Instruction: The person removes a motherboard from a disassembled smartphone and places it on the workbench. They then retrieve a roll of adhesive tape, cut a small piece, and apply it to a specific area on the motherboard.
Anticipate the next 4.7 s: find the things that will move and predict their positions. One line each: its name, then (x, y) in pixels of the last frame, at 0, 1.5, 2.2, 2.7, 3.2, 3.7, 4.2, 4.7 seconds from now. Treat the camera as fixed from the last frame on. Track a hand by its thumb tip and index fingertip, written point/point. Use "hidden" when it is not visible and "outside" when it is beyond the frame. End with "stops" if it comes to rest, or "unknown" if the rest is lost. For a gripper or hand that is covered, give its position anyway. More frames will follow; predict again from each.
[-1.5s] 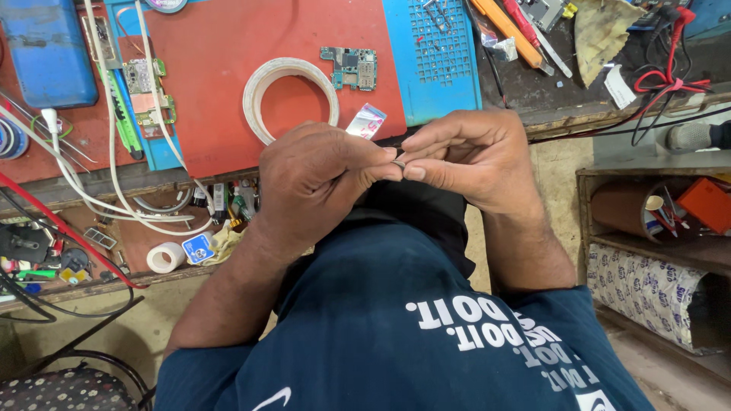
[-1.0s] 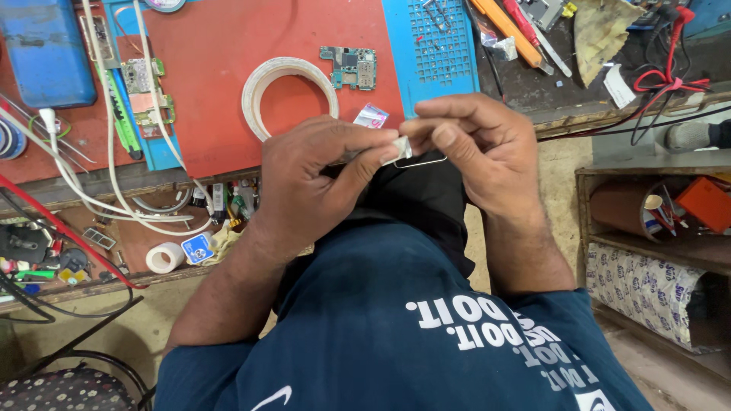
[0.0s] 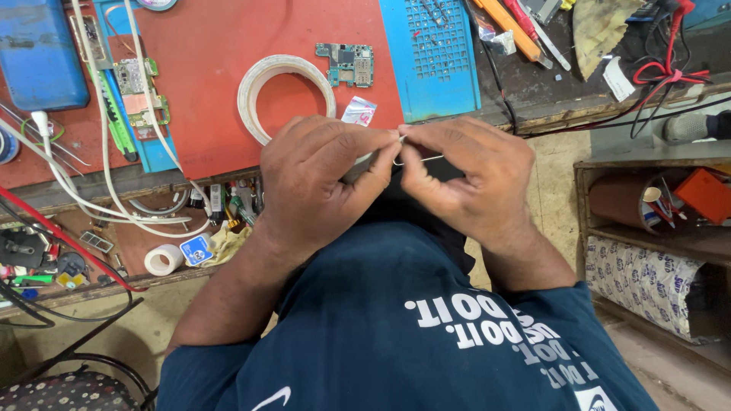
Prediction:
metal tweezers: (548, 43) hidden (477, 148) (444, 148) (440, 148) (433, 159) (435, 162) (426, 220)
left hand: (392, 147)/(385, 137) (374, 132)/(376, 123) (351, 138)/(354, 129) (347, 132)/(352, 129) (347, 131)/(351, 127) (348, 132)/(352, 126) (354, 131)/(358, 118) (354, 126)/(369, 113)
right hand: (406, 151)/(410, 128) (574, 43)/(576, 32) (440, 177)/(449, 170) (398, 132)/(422, 123) (395, 129)/(417, 125) (391, 137)/(410, 135) (390, 135)/(409, 133) (373, 150)/(385, 157)

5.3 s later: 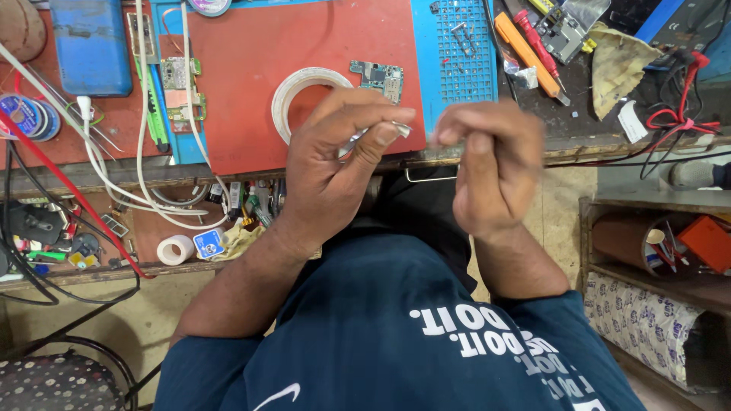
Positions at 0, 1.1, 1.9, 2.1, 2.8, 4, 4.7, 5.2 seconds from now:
roll of silver foil tape: (313, 105) (328, 159) (270, 166) (314, 166) (303, 141) (336, 156) (363, 193) (361, 191)
metal tweezers: hidden (673, 63) (598, 38) (584, 33) stops
left hand: (389, 131)/(398, 118) (328, 209)/(315, 184) (313, 204)/(287, 143) (342, 214)/(317, 150) (303, 187)/(281, 140) (314, 155)/(320, 127) (304, 138)/(349, 138) (302, 134)/(353, 138)
right hand: (442, 148)/(434, 142) (601, 32)/(608, 32) (562, 70)/(601, 29) (389, 180)/(419, 112) (358, 174)/(353, 144) (360, 178)/(357, 140) (406, 164)/(400, 115) (382, 157)/(380, 140)

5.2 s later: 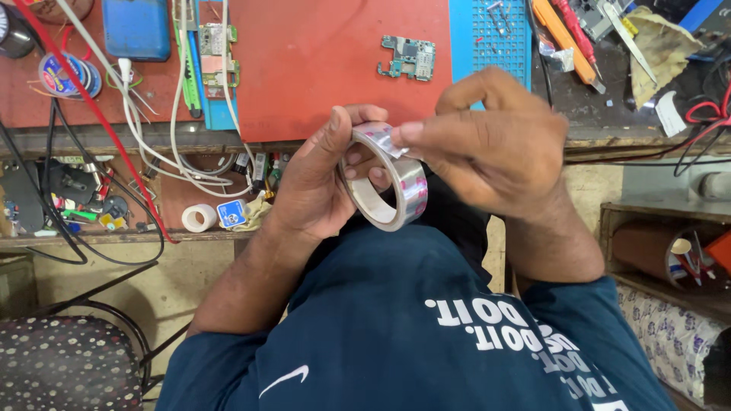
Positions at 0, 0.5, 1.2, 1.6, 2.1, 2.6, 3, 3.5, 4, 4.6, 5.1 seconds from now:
roll of silver foil tape: (384, 177) (375, 176) (353, 177) (408, 126) (293, 252) (52, 231) (74, 203) (111, 163) (111, 163) hidden hidden
wooden tool drawer: (158, 196) (158, 196) (158, 196) (158, 196) (158, 196) (158, 196) (158, 196) (158, 196) (173, 212) (210, 170) (262, 183)
left hand: (332, 114)/(381, 122) (322, 111)/(372, 116) (305, 127)/(346, 118) (384, 194)/(332, 91) (324, 292)/(257, 196) (136, 213)/(26, 220) (147, 199)/(45, 186) (96, 193)/(44, 161) (306, 272)/(302, 257) (323, 213)/(315, 200) (483, 227)/(469, 212)
right hand: (409, 141)/(411, 121) (414, 181)/(402, 147) (378, 237)/(378, 156) (413, 192)/(451, 67) (433, 309)/(413, 201) outside/(390, 366) (425, 410)/(393, 361) (487, 410)/(497, 377) (461, 107)/(488, 32) (571, 116)/(627, 49) unknown

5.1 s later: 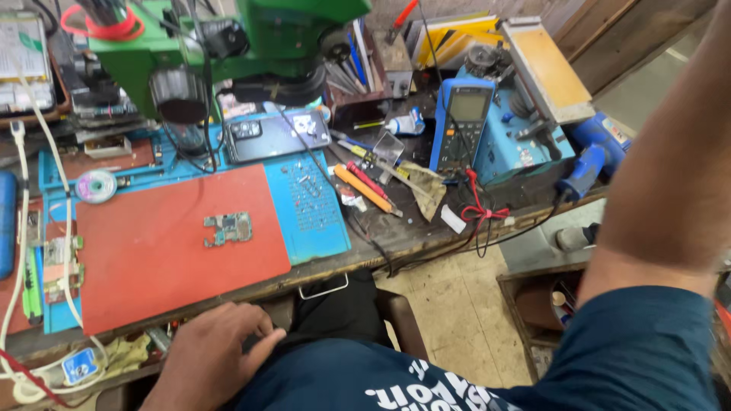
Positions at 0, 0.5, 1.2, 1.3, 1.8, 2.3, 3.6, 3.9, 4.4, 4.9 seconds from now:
cut strip of silver foil tape: (352, 200) (352, 200) (352, 200) (352, 200) (352, 200) (352, 200) (352, 200) (352, 200) (397, 201) (351, 307)
green phone motherboard: (230, 228) (230, 228) (230, 228) (230, 228) (230, 228) (278, 206) (309, 249) (337, 232) (296, 224) (296, 224)
yellow and blue circuit board holder: hidden hidden hidden hidden hidden hidden (268, 208) (271, 220) (226, 215) (211, 221)
left hand: (279, 337)/(264, 329) (294, 300)/(278, 298) (314, 303)/(300, 295) (332, 305)/(320, 298) (296, 254)/(297, 252) (265, 223)/(249, 174) (298, 266)/(264, 200) (276, 262)/(232, 176) (245, 249)/(198, 187) (316, 286)/(303, 249)
right hand: (548, 40)/(551, 25) (512, 74)/(515, 61) (516, 110)/(521, 100) (516, 114)/(521, 101) (495, 134)/(500, 123) (453, 166)/(462, 150) (328, 243)/(330, 219) (346, 213)/(341, 201) (372, 191)/(378, 176) (354, 267)/(359, 249)

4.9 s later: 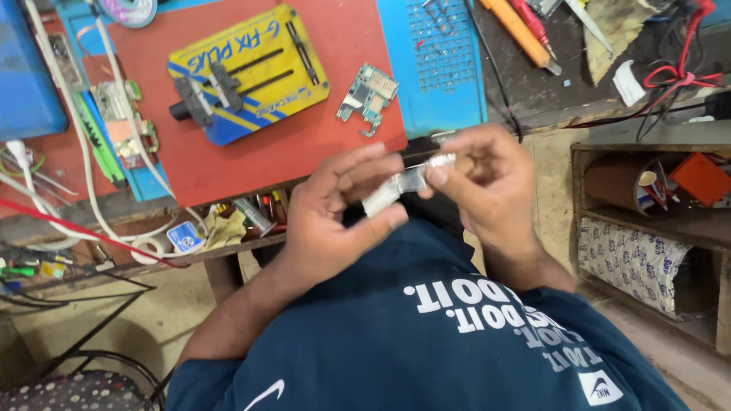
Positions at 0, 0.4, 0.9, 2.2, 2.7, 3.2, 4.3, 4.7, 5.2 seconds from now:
cut strip of silver foil tape: (409, 183) (397, 164) (405, 177) (636, 48) (479, 94) (407, 79) (462, 63) (423, 143) (424, 124)
green phone motherboard: (368, 97) (368, 97) (368, 97) (368, 97) (360, 99) (355, 107) (351, 140) (357, 155) (352, 143)
small white tape backing piece: hidden hidden (377, 180) hidden (556, 35) stops
left hand: (392, 212)/(376, 148) (364, 191)/(365, 158) (384, 187)/(372, 166) (364, 147)/(326, 109) (361, 136)/(337, 96) (343, 154)/(313, 101) (339, 159)/(323, 122) (357, 172)/(332, 110) (332, 144)/(338, 94)
right hand: (440, 173)/(453, 149) (428, 154)/(439, 138) (418, 189)/(423, 156) (579, 74)/(622, 65) (441, 101)/(469, 60) (370, 98)/(383, 53) (455, 94)/(472, 65) (419, 167)/(420, 160) (403, 128)/(427, 104)

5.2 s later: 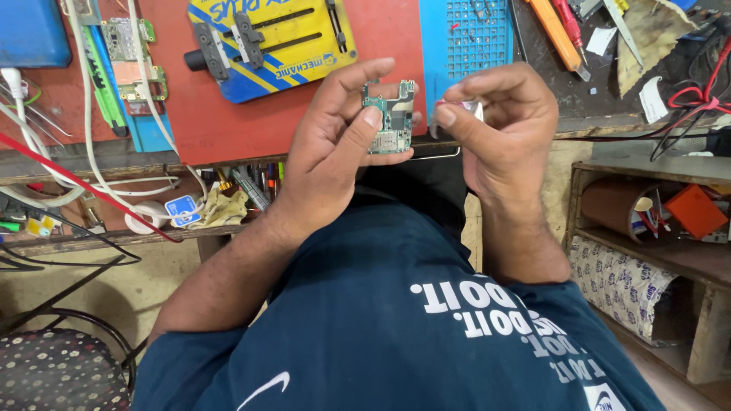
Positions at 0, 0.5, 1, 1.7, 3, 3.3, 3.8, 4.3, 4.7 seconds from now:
cut strip of silver foil tape: (457, 114) (435, 106) (422, 103) (418, 89) (409, 87) (411, 91) (416, 93) (444, 119) (432, 106)
green phone motherboard: (389, 118) (391, 117) (391, 120) (393, 114) (391, 113) (391, 115) (388, 117) (402, 135) (394, 132)
left hand: (374, 113)/(387, 62) (377, 121)/(388, 70) (386, 112)/(392, 71) (381, 99)/(389, 60) (374, 100)/(384, 55) (373, 103)/(385, 54) (375, 111)/(378, 60) (396, 136)/(396, 98) (392, 123)/(388, 90)
right hand: (445, 109)/(474, 88) (409, 101)/(436, 83) (410, 97)/(428, 80) (421, 80)/(439, 59) (419, 73)/(448, 59) (423, 79)/(455, 56) (451, 71)/(509, 28) (417, 128)/(469, 62) (426, 111)/(454, 44)

